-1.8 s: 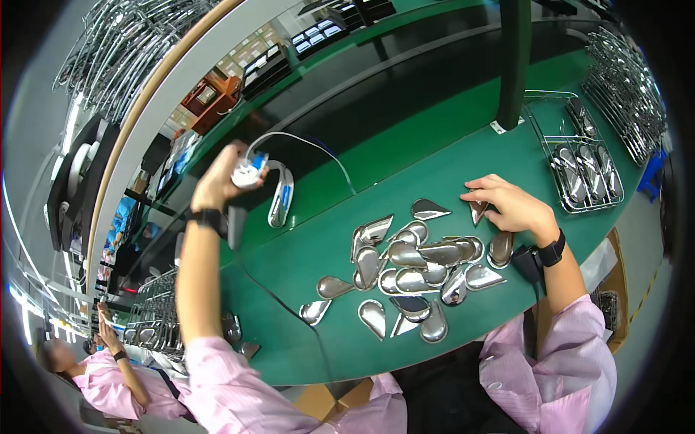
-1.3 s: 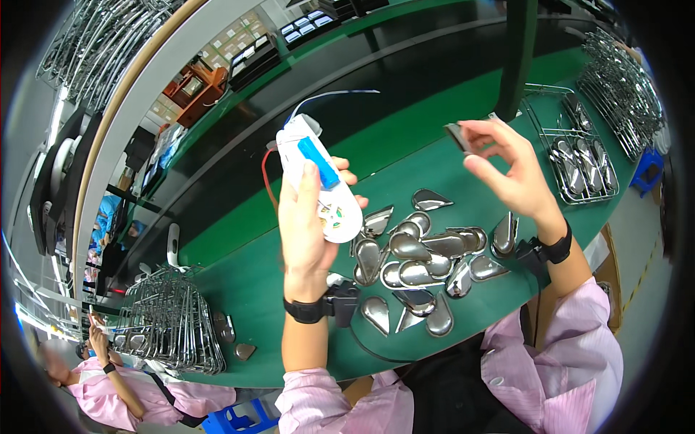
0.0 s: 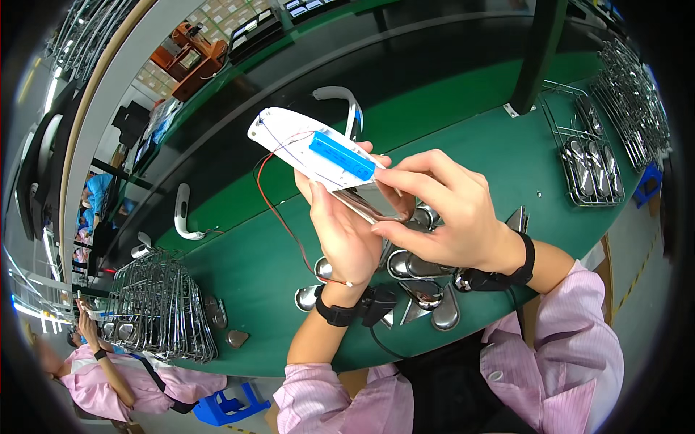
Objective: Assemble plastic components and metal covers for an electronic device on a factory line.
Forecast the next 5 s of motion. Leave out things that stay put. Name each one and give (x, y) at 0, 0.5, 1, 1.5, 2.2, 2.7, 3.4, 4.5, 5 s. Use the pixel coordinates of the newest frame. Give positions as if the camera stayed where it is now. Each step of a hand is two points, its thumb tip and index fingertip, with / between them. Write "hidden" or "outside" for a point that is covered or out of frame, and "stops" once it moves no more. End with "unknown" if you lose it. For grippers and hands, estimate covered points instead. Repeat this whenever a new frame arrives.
white curved plastic housing with blue battery: (320, 155) (317, 161) (323, 169) (318, 162) (370, 129) (414, 131) (401, 175) (400, 166) (405, 158)
teardrop-shaped chrome cover: (375, 202) (389, 208) (396, 212) (406, 216) hidden hidden (380, 250) (450, 255) (459, 258)
left hand: (306, 180)/(335, 145) (362, 184)/(310, 145) (355, 199)/(310, 144) (390, 211)/(326, 130) (425, 213)/(398, 159) (421, 206)/(409, 172) (370, 179)/(416, 180) (430, 211)/(419, 182) (447, 230)/(429, 185)
right hand: (385, 224)/(386, 173) (380, 238)/(385, 177) (388, 235)/(395, 224) (392, 237)/(386, 221) (453, 159)/(460, 155) (474, 97)/(470, 103) (484, 81)/(472, 84) (466, 118)/(473, 117) (444, 147)/(455, 144)

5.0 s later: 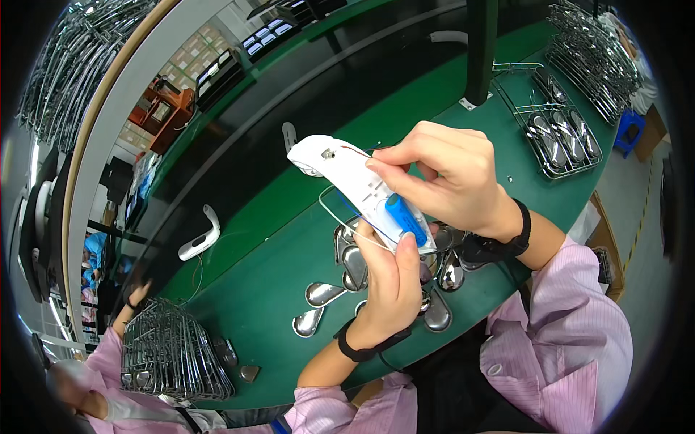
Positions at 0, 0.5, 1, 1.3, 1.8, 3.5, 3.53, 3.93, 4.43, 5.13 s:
white curved plastic housing with blue battery: (356, 182) (357, 182) (365, 173) (361, 169) (368, 159) (316, 167) (310, 169) (300, 173) (355, 151) (329, 132)
white curved plastic housing with blue battery: (289, 136) (289, 136) (289, 136) (289, 136) (289, 136) (428, 67) (424, 69) (373, 98) (516, 156) (516, 156)
left hand: (409, 239)/(385, 202) (407, 238)/(380, 201) (417, 239)/(393, 203) (416, 238)/(389, 200) (412, 235)/(388, 197) (354, 226)/(330, 192) (351, 227)/(327, 192) (339, 232)/(317, 197) (384, 224)/(354, 182) (367, 213)/(329, 181)
right hand: (383, 167)/(392, 161) (385, 164)/(391, 158) (380, 159)/(386, 145) (383, 157)/(395, 140) (392, 147)/(394, 130) (432, 92)/(437, 77) (436, 92)/(443, 78) (396, 106)/(388, 99) (433, 170)/(432, 148) (357, 168)/(356, 145)

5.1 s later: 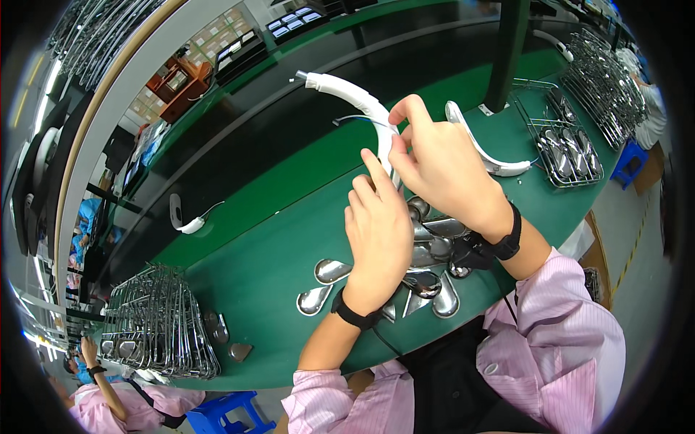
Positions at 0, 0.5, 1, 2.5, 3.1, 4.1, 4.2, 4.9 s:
white curved plastic housing with blue battery: (369, 109) (379, 123) (401, 113) (394, 117) (392, 118) (386, 106) (388, 107) (383, 123)
left hand: (393, 190)/(364, 153) (395, 178)/(372, 152) (406, 187)/(378, 152) (412, 192)/(377, 154) (413, 191)/(377, 155) (418, 198)/(395, 161) (422, 199)/(401, 161) (423, 215)/(407, 185)
right hand: (396, 142)/(399, 121) (454, 63)/(420, 60) (436, 122)/(427, 119) (431, 123)/(426, 112) (428, 134)/(425, 134) (422, 134)/(432, 125) (428, 140)/(434, 122) (472, 111)/(461, 106)

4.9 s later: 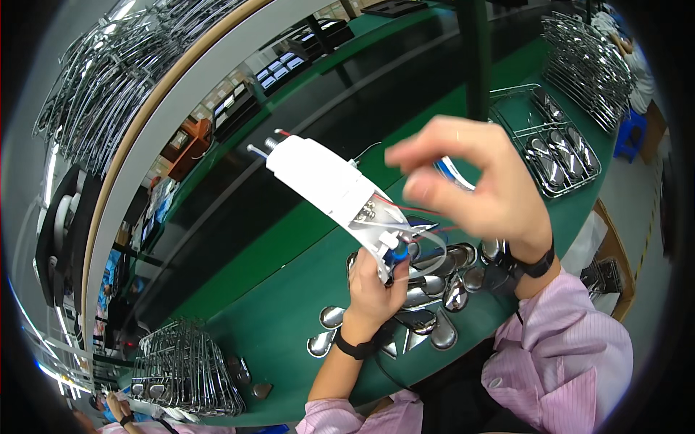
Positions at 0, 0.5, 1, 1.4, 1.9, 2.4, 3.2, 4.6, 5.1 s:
white curved plastic housing with blue battery: (342, 195) (427, 226) (319, 229) (279, 210) (312, 184) stops
white curved plastic housing with blue battery: (365, 146) (365, 146) (365, 146) (365, 146) (365, 146) (339, 110) (271, 255) (280, 256) (284, 255)
teardrop-shaped chrome cover: hidden hidden (421, 225) (423, 225) (444, 228) (430, 212) (324, 273) (336, 276) (334, 281)
left hand: (407, 261)/(383, 239) (423, 333)/(409, 284) (318, 302)/(306, 266) (272, 242)/(259, 224) (340, 128)/(355, 112) (324, 138)/(313, 132) (285, 257)/(315, 225) (324, 263)/(295, 219) (315, 261)/(311, 229)
right hand: (414, 178)/(408, 169) (445, 84)/(406, 124) (423, 140)/(408, 153) (431, 235)/(414, 223) (460, 233)/(436, 222) (447, 228)/(442, 212) (355, 279)/(338, 241) (345, 275)/(352, 288) (347, 258)/(371, 299)

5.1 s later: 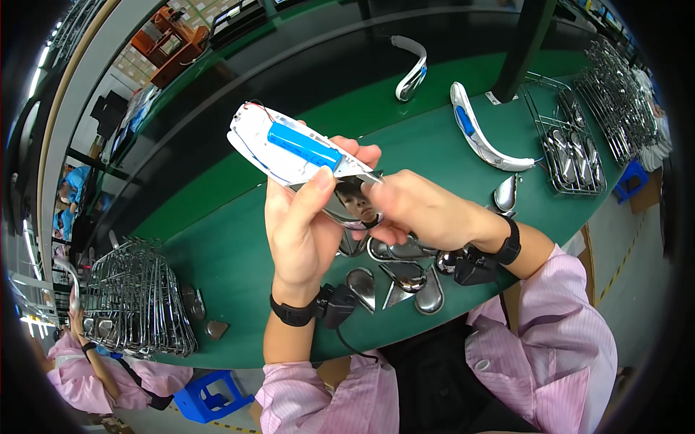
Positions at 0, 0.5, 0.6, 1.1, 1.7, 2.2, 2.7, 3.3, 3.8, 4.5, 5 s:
white curved plastic housing with blue battery: (478, 139) (478, 139) (478, 139) (478, 139) (481, 136) (480, 117) (423, 216) (354, 143) (331, 125) (312, 137) (270, 141)
white curved plastic housing with blue battery: (291, 150) (275, 148) (288, 144) (321, 129) (293, 107) (474, 55) stops
teardrop-shaped chrome cover: (353, 203) (349, 227) (348, 227) (358, 239) hidden hidden hidden hidden hidden hidden hidden
teardrop-shaped chrome cover: (505, 193) (505, 193) (505, 193) (505, 193) (505, 193) (505, 193) (505, 193) (505, 193) (501, 193) (406, 116) (338, 177)
left hand: (321, 174)/(319, 134) (288, 195)/(322, 139) (262, 191)/(323, 138) (300, 184)/(349, 142) (287, 155)/(281, 134) (313, 152)/(279, 88) (403, 320)/(412, 271) (354, 243)/(382, 183) (328, 165)/(360, 145) (299, 155)/(341, 127) (267, 165)/(308, 129)
right hand: (365, 178)/(373, 239) (369, 197)/(393, 191) (378, 200)/(387, 175) (365, 227)/(361, 219) (493, 163)/(496, 140) (523, 124)/(509, 106) (502, 87)/(439, 149) (510, 102)/(486, 91) (494, 196)/(518, 187) (423, 146)/(402, 123) (341, 200)/(340, 151)

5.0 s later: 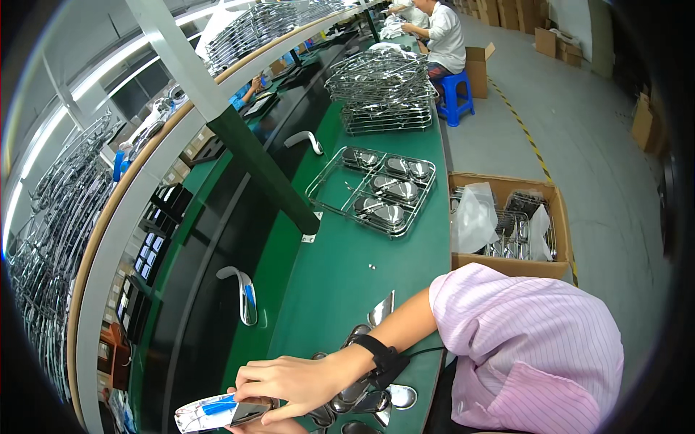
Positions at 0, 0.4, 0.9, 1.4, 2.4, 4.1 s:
white curved plastic housing with blue battery: (215, 411) (211, 419) (214, 422) (214, 421) (210, 426) (247, 303)
teardrop-shaped chrome cover: (254, 409) (251, 414) (252, 412) (269, 410) (270, 424) hidden
left hand: (223, 426)/(223, 393) (226, 426)/(221, 399) (230, 422)/(219, 402) (259, 414)/(218, 394) (264, 417)/(241, 399) (250, 412)/(239, 398)
right hand: (267, 417)/(242, 398) (268, 420)/(237, 400) (264, 423)/(237, 392) (278, 417)/(289, 407) (288, 425)/(297, 425) (272, 314)/(275, 296)

